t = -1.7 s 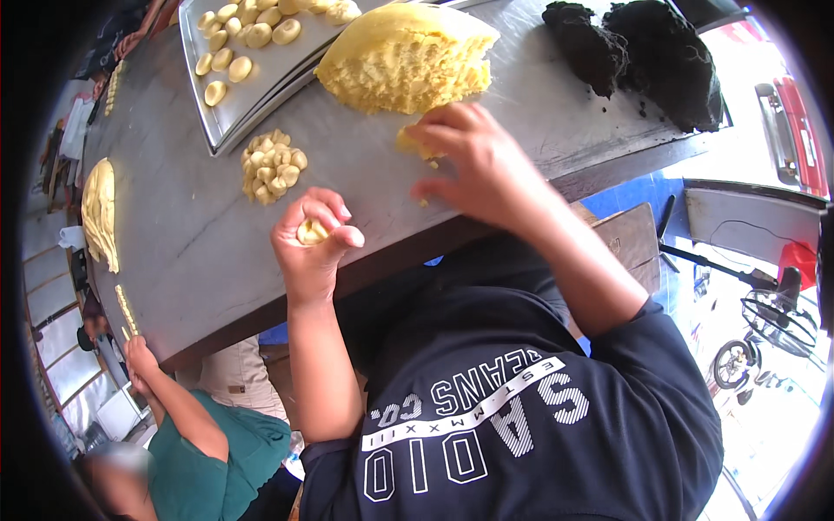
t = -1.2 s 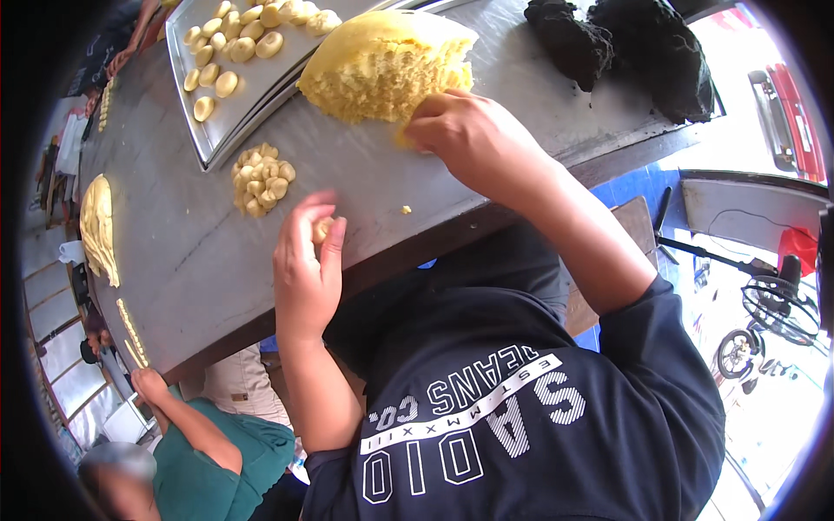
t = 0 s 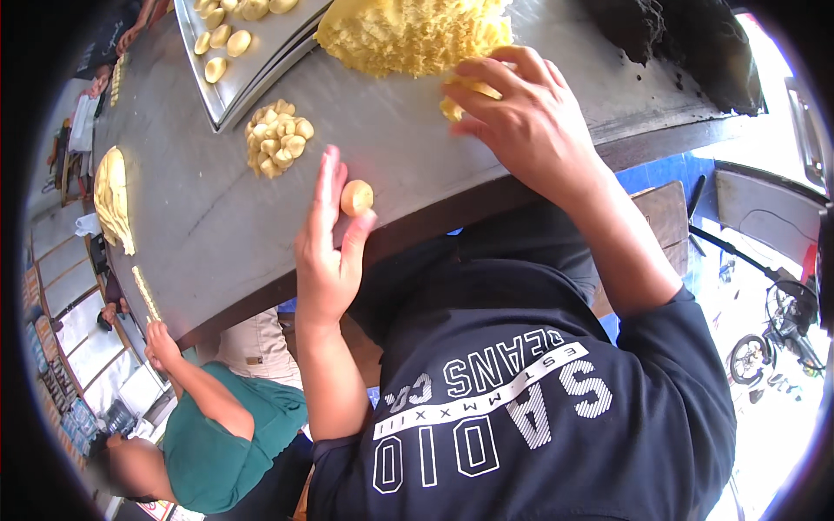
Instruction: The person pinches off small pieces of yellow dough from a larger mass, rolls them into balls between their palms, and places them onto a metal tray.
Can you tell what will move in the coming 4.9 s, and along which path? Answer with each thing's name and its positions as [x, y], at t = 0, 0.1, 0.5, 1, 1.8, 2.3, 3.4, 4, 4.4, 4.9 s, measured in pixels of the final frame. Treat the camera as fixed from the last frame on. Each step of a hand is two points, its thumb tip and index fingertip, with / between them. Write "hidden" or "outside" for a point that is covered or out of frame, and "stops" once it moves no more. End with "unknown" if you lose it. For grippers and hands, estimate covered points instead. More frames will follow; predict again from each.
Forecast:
small pale dough ball: [357, 198] [357, 197] [354, 197] [356, 196] [274, 24] hidden hidden hidden hidden hidden
small pale dough ball: hidden hidden hidden hidden hidden [322, 184] hidden [333, 195] [353, 172] [356, 186]
small lump of yellow dough: [463, 100] [463, 109] hidden hidden [463, 117] [461, 95] [476, 102] [474, 125] [390, 161] [363, 187]
left hand: [373, 206]/[343, 164] [368, 209]/[345, 181] [361, 185]/[336, 166] [344, 162]/[341, 149] [252, 154]/[221, 128] [318, 190]/[301, 175] [375, 104]/[356, 124] [316, 198]/[309, 195] [324, 175]/[316, 153] [393, 179]/[362, 168]
right hand: [474, 122]/[454, 102] [471, 131]/[452, 115] [470, 126]/[451, 115] [455, 114]/[452, 112] [465, 140]/[454, 117] [463, 118]/[469, 102] [477, 112]/[487, 95] [478, 143]/[470, 114] [409, 182]/[396, 152] [397, 217]/[377, 202]

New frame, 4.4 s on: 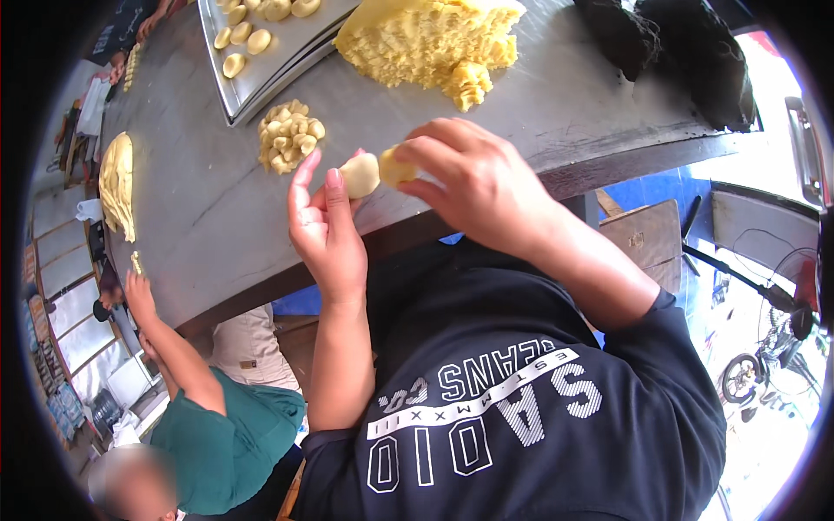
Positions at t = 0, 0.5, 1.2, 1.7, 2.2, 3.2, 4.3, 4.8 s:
small pale dough ball: [360, 175] [362, 188] [366, 190] [365, 197] [377, 208] [299, 228] [304, 213] [372, 190]
small lump of yellow dough: [396, 165] [369, 189] hidden hidden hidden hidden hidden hidden
left hand: [333, 175]/[326, 154] [397, 184]/[369, 172] [370, 189]/[389, 180] [354, 177]/[373, 181] [433, 222]/[391, 193] [271, 207]/[304, 224] [315, 218]/[298, 198] [364, 182]/[347, 145]
right hand: [413, 187]/[402, 157] [399, 219]/[382, 203] [470, 123]/[456, 92] [483, 115]/[471, 107] [411, 192]/[406, 151] [459, 131]/[450, 125] [421, 143]/[419, 136] [447, 106]/[436, 105]

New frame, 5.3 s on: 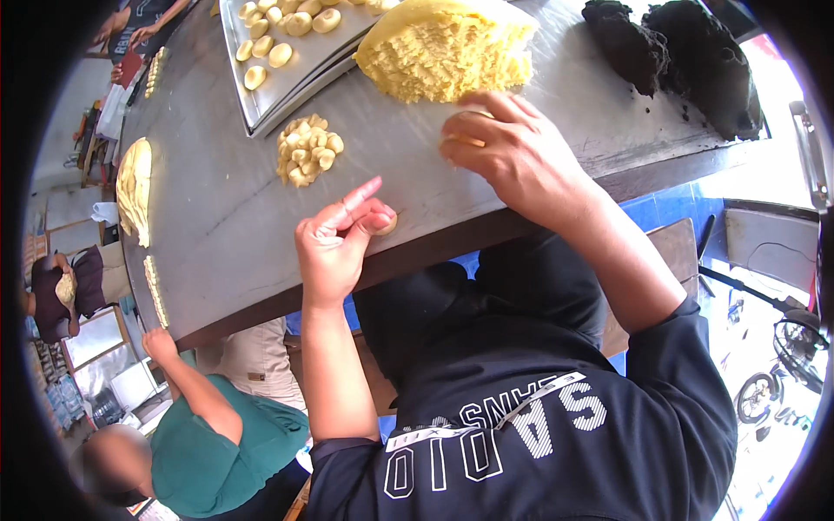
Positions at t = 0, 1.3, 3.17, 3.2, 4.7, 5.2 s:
small pale dough ball: hidden hidden [359, 207] [361, 209] [370, 208] [379, 215]
small lump of yellow dough: [467, 133] [466, 172] [491, 140] [491, 139] [461, 166] [384, 207]
left hand: [389, 221]/[376, 177] [382, 177]/[378, 176] [369, 219]/[359, 194] [368, 221]/[358, 195] [349, 205]/[342, 195] [402, 207]/[390, 191]
right hand: [472, 161]/[459, 145] [480, 174]/[460, 164] [480, 147]/[482, 126] [483, 148]/[487, 125] [473, 186]/[458, 161] [415, 223]/[394, 207]

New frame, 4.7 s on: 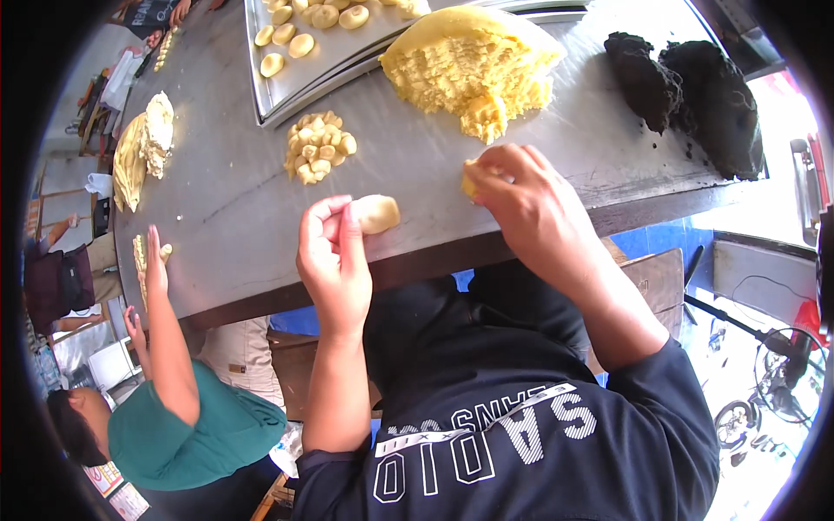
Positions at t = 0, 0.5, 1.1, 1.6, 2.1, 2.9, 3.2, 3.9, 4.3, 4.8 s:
small pale dough ball: [375, 214] [384, 221] [400, 248] [377, 220] [405, 229] hidden hidden hidden [381, 214] [390, 220]
small lump of yellow dough: [472, 182] [394, 216] hidden hidden hidden hidden hidden hidden hidden hidden
small lump of yellow dough: hidden hidden hidden hidden hidden hidden [496, 150] [479, 148] [567, 98] [453, 129]
left hand: [355, 208]/[348, 198] [407, 216]/[397, 199] [458, 251]/[418, 226] [396, 203]/[406, 215] [450, 240]/[417, 217] [381, 210]/[383, 229] [332, 202]/[359, 236] [360, 225]/[372, 237] [387, 221]/[384, 206] [390, 229]/[387, 174]
right hand: [481, 203]/[469, 177] [423, 235]/[404, 216] [426, 226]/[407, 182] [493, 160]/[494, 156] [455, 209]/[447, 199] [484, 147]/[475, 135] [519, 146]/[509, 137] [491, 162]/[475, 144] [578, 117]/[560, 101] [477, 140]/[474, 137]

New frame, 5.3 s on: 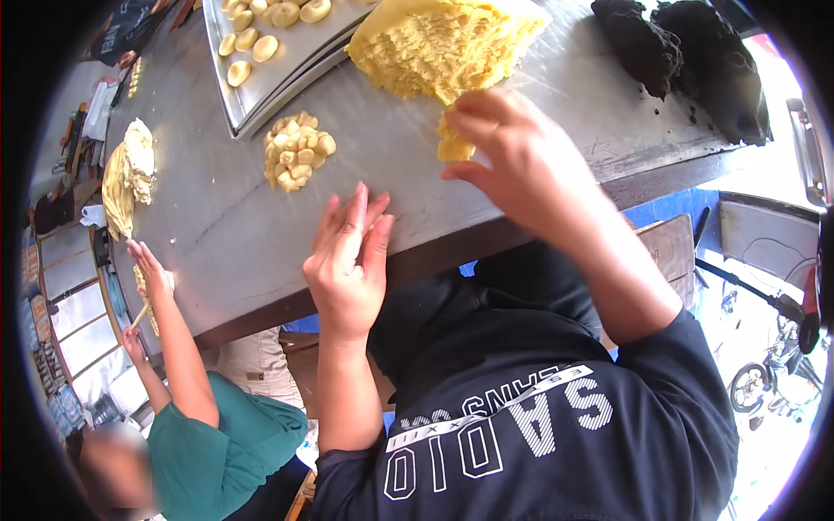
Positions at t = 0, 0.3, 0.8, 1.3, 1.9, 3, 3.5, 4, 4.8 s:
small pale dough ball: [375, 224] [372, 227] [370, 230] [370, 230] [367, 243] hidden hidden hidden hidden
small lump of yellow dough: [455, 143] [439, 151] [438, 125] [463, 146] [501, 142] [504, 157] [489, 142] [514, 160] [378, 213]
left hand: [387, 226]/[367, 181] [372, 241]/[367, 223] [364, 233]/[353, 226] [363, 201]/[354, 198] [361, 231]/[340, 209] [366, 232]/[360, 206] [440, 133]/[406, 156] [328, 185]/[314, 183] [383, 208]/[365, 181]
right hand: [457, 172]/[444, 142] [464, 167]/[440, 150] [470, 150]/[453, 138] [481, 153]/[480, 149] [493, 160]/[502, 138] [487, 163]/[485, 146] [501, 156]/[502, 151] [511, 167]/[514, 142] [410, 217]/[394, 197]

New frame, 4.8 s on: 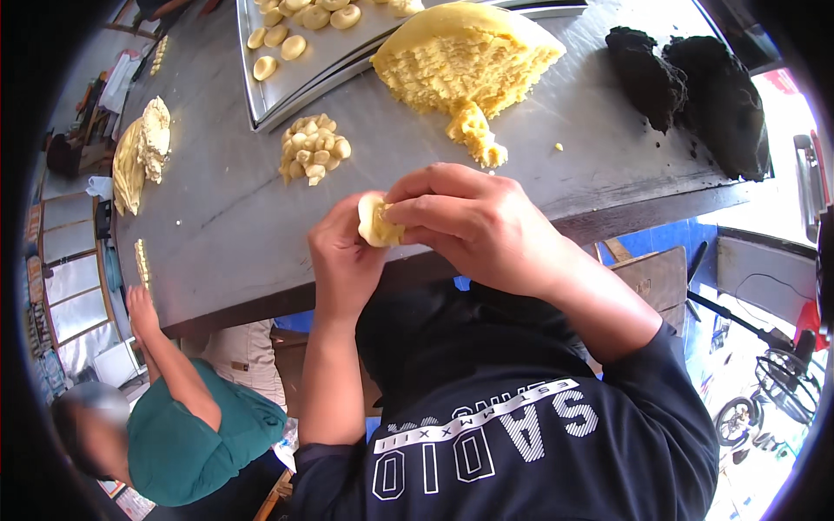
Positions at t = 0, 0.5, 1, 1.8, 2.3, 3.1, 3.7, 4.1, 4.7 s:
small pale dough ball: [377, 219] [402, 245] [377, 208] [400, 225] [413, 252] [359, 230] hidden hidden [383, 225]
left hand: [390, 215]/[376, 188] [459, 289]/[410, 242] [355, 191]/[394, 194] [446, 242]/[420, 211] [463, 271]/[422, 244] [345, 218]/[373, 240] [361, 230]/[367, 247] [382, 231]/[381, 195] [391, 233]/[379, 179]
right hand: [416, 226]/[403, 205] [419, 242]/[406, 205] [509, 177]/[499, 165] [479, 169]/[475, 159] [426, 240]/[427, 198] [483, 162]/[459, 131] [393, 129]/[391, 108] [454, 178]/[448, 156] [442, 142]/[437, 138]

